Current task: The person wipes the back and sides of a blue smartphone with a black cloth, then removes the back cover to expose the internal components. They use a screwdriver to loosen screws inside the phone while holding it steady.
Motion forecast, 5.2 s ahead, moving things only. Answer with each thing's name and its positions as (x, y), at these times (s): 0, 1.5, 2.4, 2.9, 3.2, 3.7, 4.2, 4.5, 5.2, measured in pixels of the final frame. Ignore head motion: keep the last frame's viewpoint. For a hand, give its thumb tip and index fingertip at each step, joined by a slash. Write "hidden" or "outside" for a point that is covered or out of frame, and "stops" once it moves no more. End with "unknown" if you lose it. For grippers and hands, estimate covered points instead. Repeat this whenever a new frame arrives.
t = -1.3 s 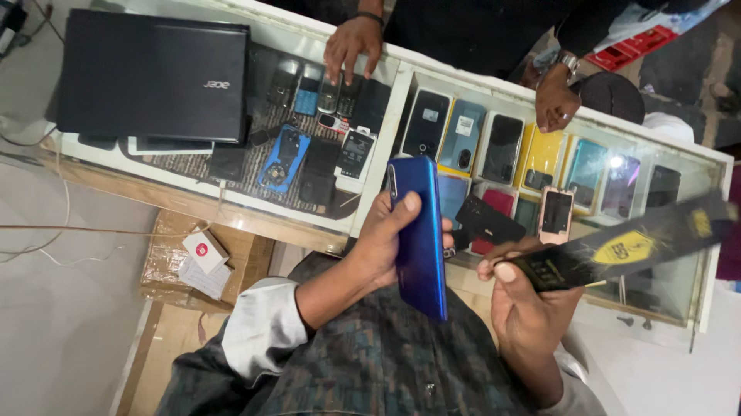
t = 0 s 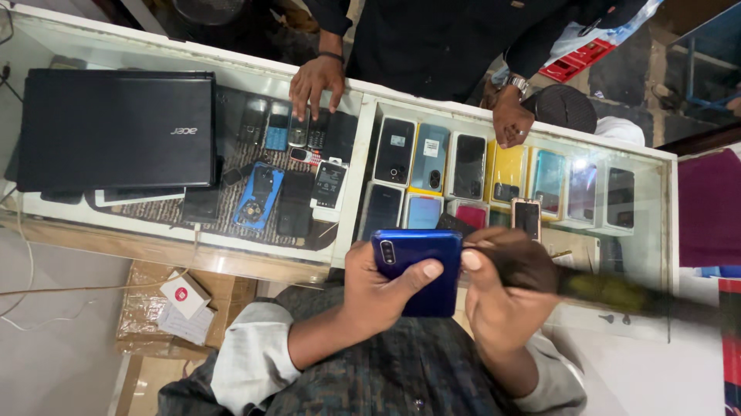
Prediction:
blue Vivo smartphone: (419, 268) (427, 274) (438, 276) (441, 263) (436, 271) (431, 279) (437, 284) (444, 286) (441, 289)
thin black card with yellow logo: (614, 292) (572, 355) (604, 347) (614, 310) (536, 322) (545, 329) (525, 344) (534, 349) (518, 345)
left hand: (436, 264)/(437, 249) (444, 281)/(439, 263) (453, 285)/(446, 265) (456, 272)/(456, 252) (454, 274)/(455, 257) (452, 277)/(451, 262) (460, 283)/(454, 272) (466, 287)/(455, 276) (463, 287)/(450, 283)
right hand: (467, 253)/(486, 253) (475, 264)/(490, 265) (494, 268)/(514, 269) (488, 248)/(509, 248) (477, 257)/(487, 246) (467, 265)/(477, 248) (481, 266)/(490, 258) (490, 279)/(494, 266) (480, 281)/(485, 261)

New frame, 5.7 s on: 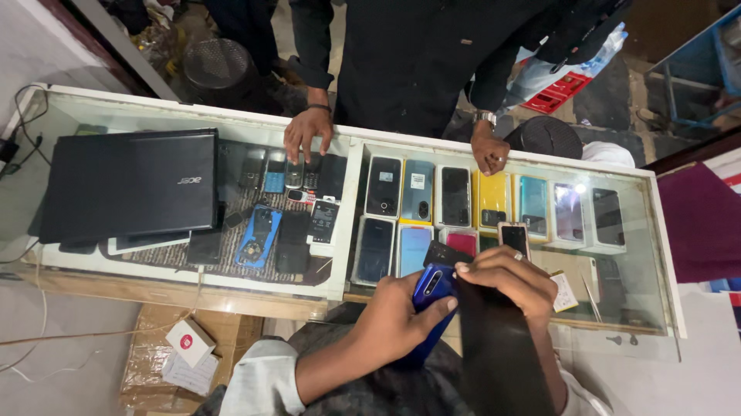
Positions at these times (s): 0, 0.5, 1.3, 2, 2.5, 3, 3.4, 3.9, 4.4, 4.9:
blue Vivo smartphone: (428, 306) (422, 299) (418, 301) (388, 288) (385, 299) (384, 298) (388, 301) (388, 303) (402, 306) (409, 301)
thin black card with yellow logo: (501, 350) (483, 339) (481, 332) (550, 238) (565, 345) (635, 301) (592, 356) (553, 328) (590, 333) (589, 341)
left hand: (451, 303)/(441, 300) (444, 289)/(441, 277) (436, 293)/(434, 283) (388, 250)/(403, 255) (381, 257)/(397, 256) (381, 254)/(397, 254) (387, 262)/(398, 258) (385, 264)/(398, 260) (407, 287)/(414, 276) (430, 302)/(422, 290)
right hand: (456, 284)/(463, 270) (445, 278)/(454, 254) (443, 277)/(441, 256) (474, 262)/(483, 248) (488, 268)/(502, 266) (548, 241)/(575, 241) (534, 258)/(555, 249) (499, 264)/(514, 247) (470, 284)/(472, 276) (456, 283)/(473, 278)

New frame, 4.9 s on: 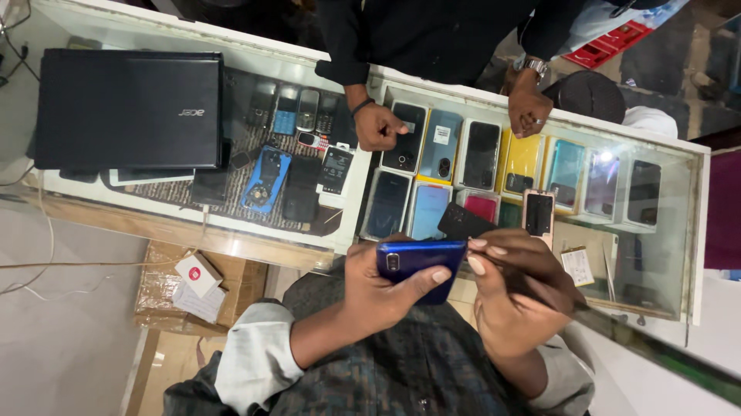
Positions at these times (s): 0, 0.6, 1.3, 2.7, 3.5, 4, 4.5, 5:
blue Vivo smartphone: (419, 266) (423, 264) (403, 267) (404, 185) (395, 195) (378, 196) (371, 193) (365, 190)
thin black card with yellow logo: (614, 332) (487, 289) (528, 237) (392, 248) (465, 357) (448, 383) (429, 357) (448, 335)
left hand: (442, 269)/(434, 255) (445, 272)/(436, 257) (412, 238)/(418, 236) (376, 151)/(427, 148) (378, 170)/(406, 141) (360, 197)/(365, 131) (362, 204)/(359, 127) (361, 222)/(345, 123)
right hand: (474, 253)/(493, 250) (464, 259)/(485, 262) (483, 256)/(493, 253) (448, 264)/(456, 255) (468, 292)/(492, 300) (420, 286)/(440, 286) (425, 282)/(444, 279) (420, 271)/(440, 265)

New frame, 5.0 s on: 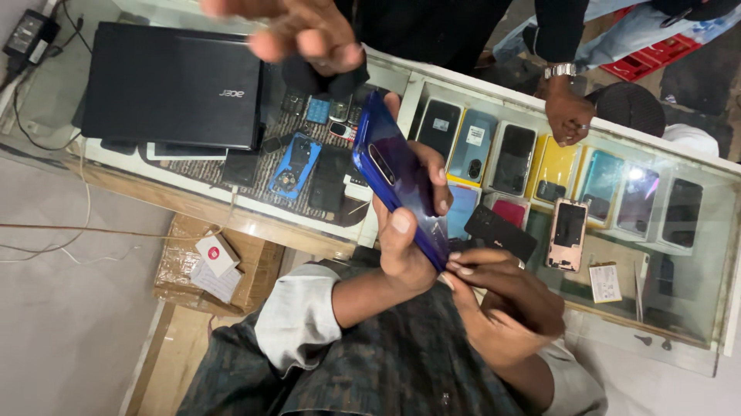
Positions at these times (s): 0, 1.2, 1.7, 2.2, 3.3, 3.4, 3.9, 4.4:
blue Vivo smartphone: (403, 183) (445, 234) (396, 230) (336, 213) (375, 240) (382, 241) (401, 256) (363, 230)
thin black card with yellow logo: (515, 329) (690, 350) (489, 210) (337, 163) stops
left hand: (399, 214)/(387, 114) (404, 225)/(445, 168) (384, 217)/(370, 194) (329, 190)/(334, 172) (381, 216)/(377, 202) (388, 221)/(380, 200) (410, 242)/(393, 222) (373, 213)/(361, 197)
right hand: (446, 270)/(467, 265) (503, 288)/(507, 276) (446, 241)/(459, 237) (403, 215)/(426, 185) (400, 244)/(398, 212) (409, 246)/(406, 213) (431, 256)/(420, 237) (394, 247)/(393, 219)

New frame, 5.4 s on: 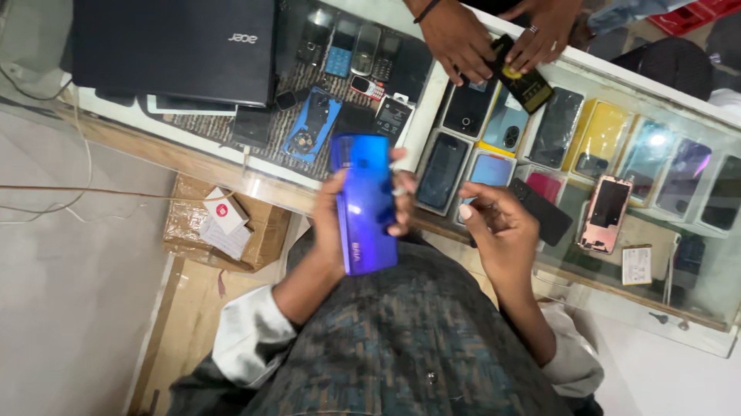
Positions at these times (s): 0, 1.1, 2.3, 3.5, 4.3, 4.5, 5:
blue Vivo smartphone: (366, 203) (341, 204) (372, 189) (414, 272) (424, 201) (430, 182) (404, 166)
thin black card with yellow logo: (518, 72) (497, 67) (447, 251) (637, 285) (601, 277) (585, 297) (619, 305)
left hand: (338, 168)/(401, 155) (316, 171)/(359, 159) (370, 153)/(391, 159) (441, 227)/(465, 234) (327, 135)/(434, 174) (396, 185)/(419, 147) (422, 161)/(398, 108)
right hand: (465, 210)/(468, 188) (507, 99)/(511, 80) (434, 259)/(441, 253) (512, 276)/(531, 267) (492, 228)/(507, 228) (485, 222)/(500, 224) (467, 246)/(472, 242)

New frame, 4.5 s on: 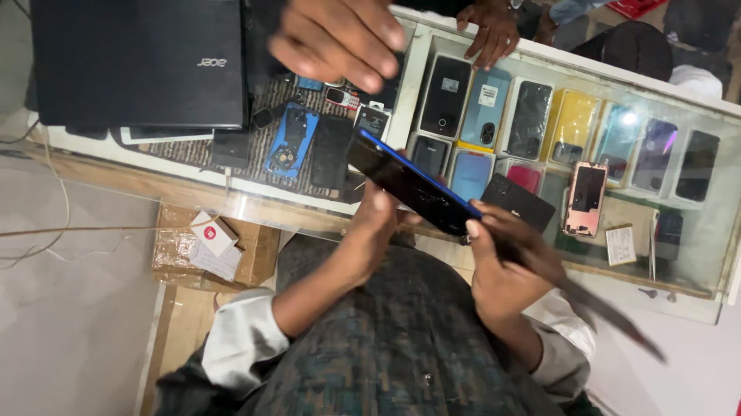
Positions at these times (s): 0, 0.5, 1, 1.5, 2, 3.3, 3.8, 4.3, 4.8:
blue Vivo smartphone: (415, 187) (388, 176) (386, 173) (379, 169) (352, 170) (383, 168) (392, 163) (395, 162) (398, 162)
thin black card with yellow logo: (573, 291) (602, 286) (624, 310) (511, 351) (499, 351) (604, 233) (603, 233) (546, 297) (553, 292)
left hand: (382, 195)/(401, 153) (404, 170)/(376, 119) (392, 160)/(392, 101) (370, 157)/(388, 84) (367, 197)/(340, 81) (427, 200)/(369, 80) (436, 200)/(377, 82) (443, 196)/(373, 81) (439, 190)/(379, 86)
right hand: (473, 221)/(487, 221) (458, 248)/(462, 243) (509, 259)/(520, 244) (435, 268)/(455, 262) (427, 264)/(449, 258) (450, 248)/(461, 241) (449, 249)/(458, 244) (450, 247)/(464, 243) (450, 241)/(463, 237)

